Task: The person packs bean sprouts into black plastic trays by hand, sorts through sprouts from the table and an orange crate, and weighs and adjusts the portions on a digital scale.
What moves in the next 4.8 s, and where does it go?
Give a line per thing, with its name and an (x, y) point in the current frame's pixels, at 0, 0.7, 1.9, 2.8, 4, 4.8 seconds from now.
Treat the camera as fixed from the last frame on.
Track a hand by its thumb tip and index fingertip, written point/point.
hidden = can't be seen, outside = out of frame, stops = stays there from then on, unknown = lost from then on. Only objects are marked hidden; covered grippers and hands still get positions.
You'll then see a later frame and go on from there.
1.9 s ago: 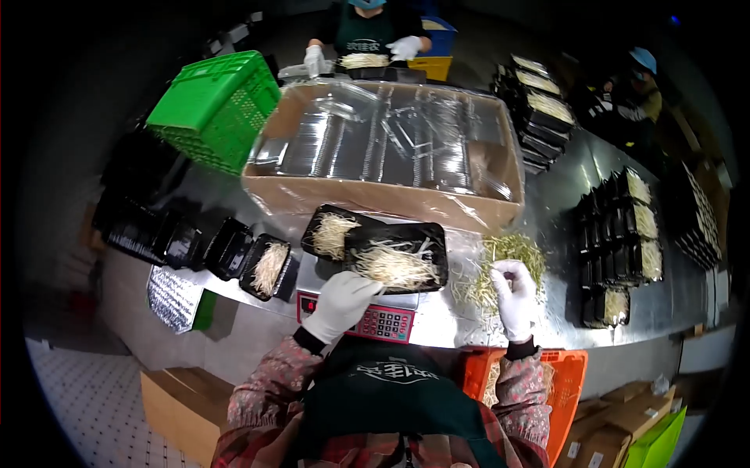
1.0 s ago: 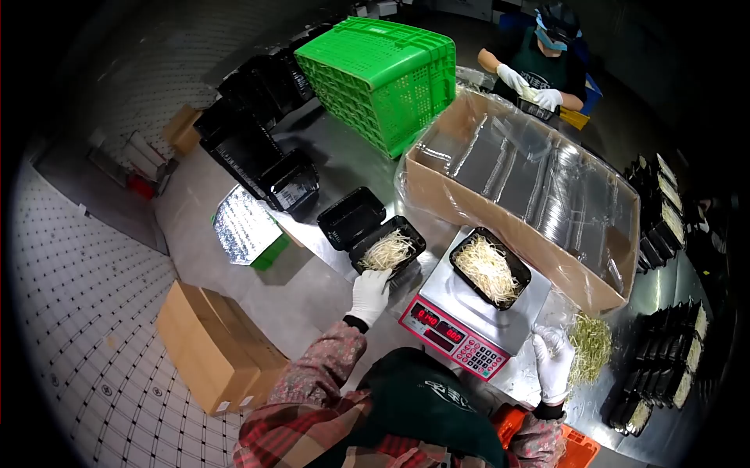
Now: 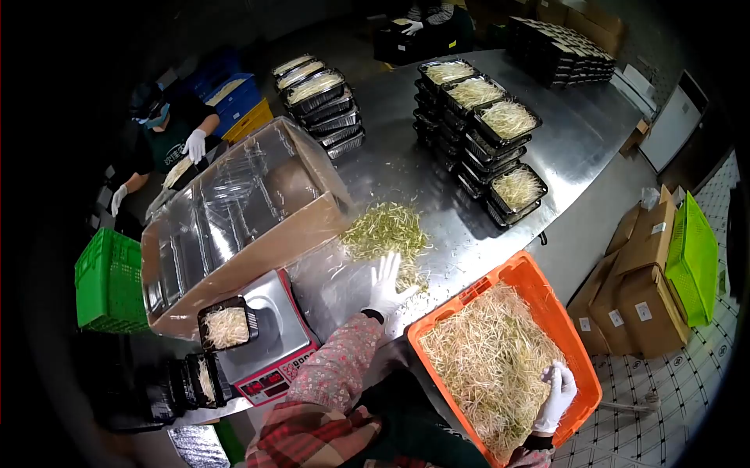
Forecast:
pile of green sprout scraps: (386, 238) (415, 250) (426, 241) (429, 240) (457, 252) (482, 254)
left hand: (416, 287)/(395, 252) (406, 297)/(380, 254) (383, 243)/(366, 228) (418, 218)/(412, 199) (458, 267)/(465, 237) (480, 229)/(475, 207)
right hand: (557, 369)/(554, 364) (449, 225)/(460, 214) (556, 255)/(560, 246) (454, 202)/(455, 192) (465, 252)/(470, 243) (583, 326)/(579, 332)

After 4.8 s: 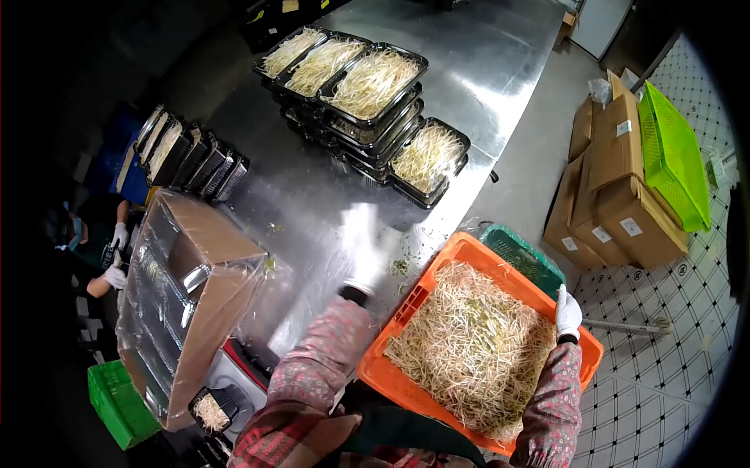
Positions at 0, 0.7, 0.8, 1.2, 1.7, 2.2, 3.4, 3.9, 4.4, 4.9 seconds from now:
orange crate of bean sprouts: (476, 345) (478, 346) (479, 345) (484, 353) (499, 364) (486, 350) stops
left hand: (391, 232)/(374, 208) (382, 316)/(361, 271) (415, 277)/(403, 234) (416, 269)/(410, 271) (581, 219)/(561, 234) (466, 411)/(485, 369) unknown
right hand: (562, 287)/(560, 289) (559, 285)/(555, 292) (558, 285)/(555, 293) (562, 283)/(559, 292) (593, 366)/(596, 354) (488, 420)/(522, 384) (468, 328)/(498, 311) (459, 354)/(479, 327) (479, 343)/(483, 337) (458, 391)/(456, 374)

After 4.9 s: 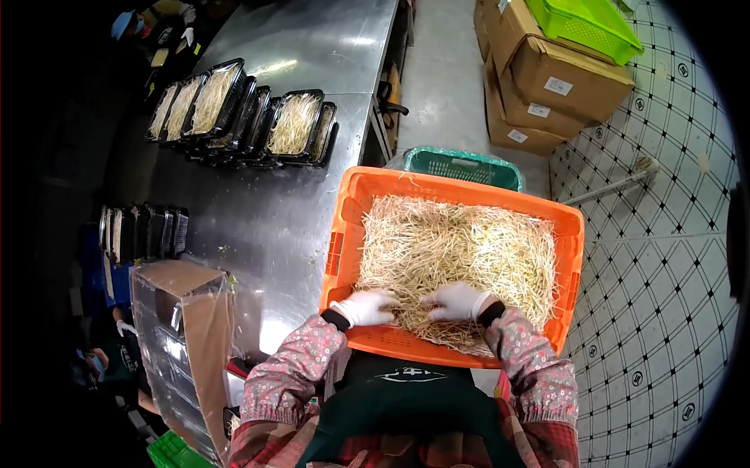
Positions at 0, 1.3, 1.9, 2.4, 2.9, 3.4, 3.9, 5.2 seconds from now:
left hand: (391, 320)/(400, 302) (400, 253)/(389, 233) (408, 306)/(398, 271) (400, 286)/(390, 251) (382, 292)/(385, 270) (397, 287)/(405, 239) (396, 268)/(390, 250) (373, 313)/(380, 298)
right hand: (429, 318)/(424, 303) (399, 244)/(395, 229) (417, 293)/(407, 265) (434, 267)/(422, 239) (439, 235)/(433, 214) (432, 288)/(421, 225) (435, 249)/(434, 237) (409, 266)/(417, 214)

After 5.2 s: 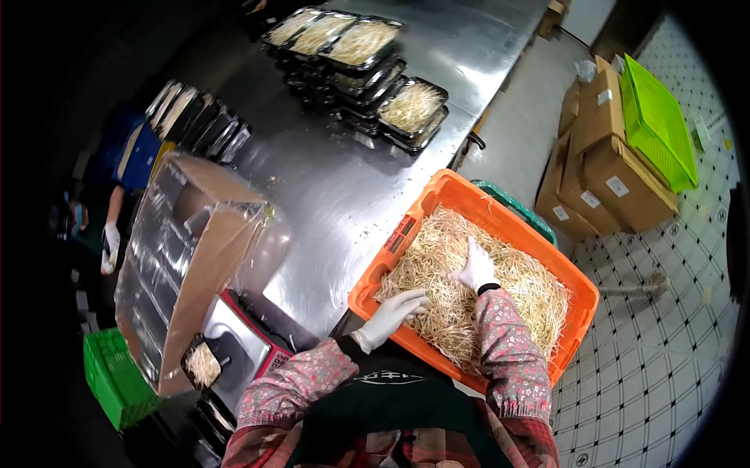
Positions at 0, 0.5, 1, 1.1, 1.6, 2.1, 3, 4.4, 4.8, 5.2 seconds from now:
black plastic tray with a small portion of sprouts: hidden (220, 417) (220, 417) (220, 417) (220, 417) (220, 417) (220, 417) (221, 417) (188, 361) (254, 289)
black plastic tray with a thin layer of sprouts: hidden hidden hidden hidden hidden hidden hidden (225, 417) (184, 373) (251, 298)
black plastic tray full of sprouts: (203, 363) (203, 363) (203, 363) (203, 363) (208, 361) (214, 349) stops
handful of bean sprouts: (457, 260) (448, 251) (438, 232) (358, 254) (210, 366) (211, 357) (210, 287) (196, 288) (173, 277) hidden
left hand: (418, 300)/(423, 291) (380, 368)/(384, 349) (185, 390)/(171, 385) (183, 379)/(169, 374) (194, 370)/(178, 359) (207, 360)/(195, 347) (191, 377)/(179, 367) (238, 440)/(229, 440) (181, 387)/(159, 372) (234, 313)/(215, 293)
right hand: (448, 277)/(473, 236) (456, 271)/(465, 238) (436, 261)/(440, 220) (365, 284)/(357, 233) (214, 367)/(200, 358) (223, 361)/(193, 344) (226, 286)/(213, 276) (208, 295)/(194, 284) (192, 304)/(173, 282) (263, 280)/(236, 240)

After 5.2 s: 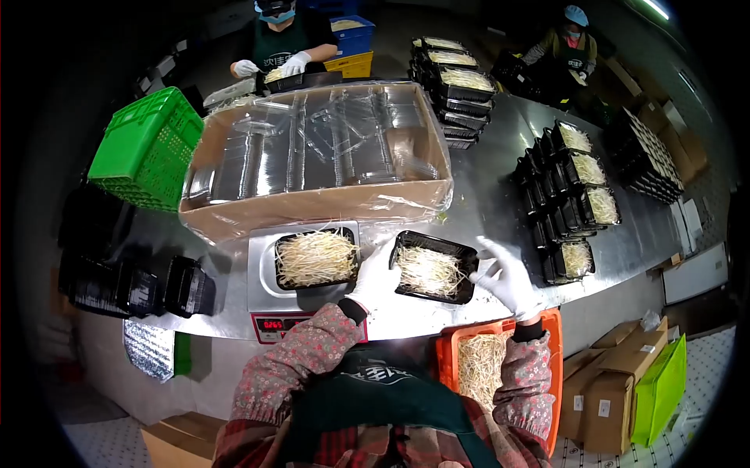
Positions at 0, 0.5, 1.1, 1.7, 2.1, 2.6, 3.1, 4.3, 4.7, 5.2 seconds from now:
black plastic tray with a small portion of sprouts: (432, 268) (448, 229) (464, 218) (432, 249) stops
black plastic tray with a thin layer of sprouts: (432, 274) (423, 254) (423, 254) hidden hidden hidden hidden hidden hidden hidden
left hand: (395, 264)/(398, 235) (407, 320)/(418, 301) (229, 285)/(227, 266) (320, 286)/(301, 233) (331, 271)/(322, 233) (299, 281)/(278, 235) (300, 261)/(301, 248) (317, 279)/(303, 237) (320, 277)/(312, 239) (317, 267)/(302, 228)
right hand: (474, 280)/(482, 237) (466, 245)/(469, 230) (485, 231)/(489, 220) (354, 262)/(357, 219) (351, 248)/(354, 250) (437, 259)/(443, 245) (338, 259)/(334, 250) (317, 273)/(317, 237) (337, 254)/(333, 247) (405, 241)/(410, 218)

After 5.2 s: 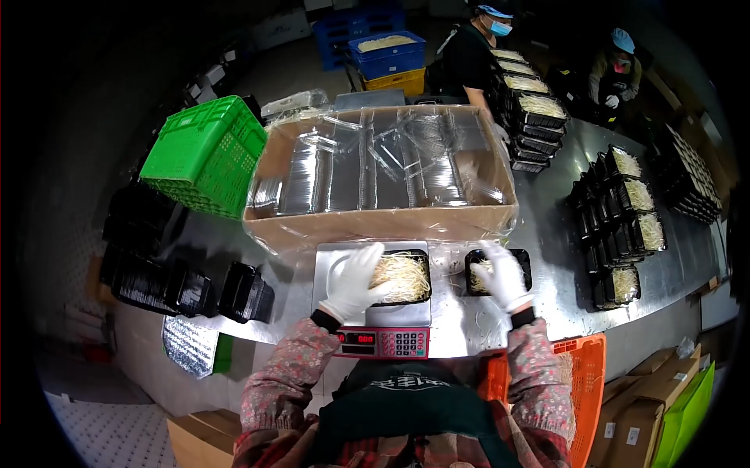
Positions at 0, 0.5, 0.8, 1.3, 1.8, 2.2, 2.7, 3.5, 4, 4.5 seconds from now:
black plastic tray full of sprouts: (390, 277) (390, 277) (390, 277) (390, 277) (390, 277) (387, 278) (389, 279) (386, 279) (387, 279) (525, 297)
left hand: (392, 286)/(379, 247) (404, 279)/(401, 263) (366, 274)/(354, 253) (355, 279)/(345, 260) (346, 288)/(341, 258) (353, 256)/(350, 250) (356, 261)/(358, 259) (370, 304)/(385, 316) (388, 300)/(402, 307) (444, 316)/(450, 321)
right hand: (476, 265)/(482, 242) (393, 264)/(402, 247) (477, 169)/(487, 156) (507, 158)/(506, 156) (437, 283)/(430, 247) (416, 253)/(419, 246) (412, 250)/(419, 259) (413, 268)/(428, 265) (356, 267)/(366, 239) (552, 308)/(549, 305)

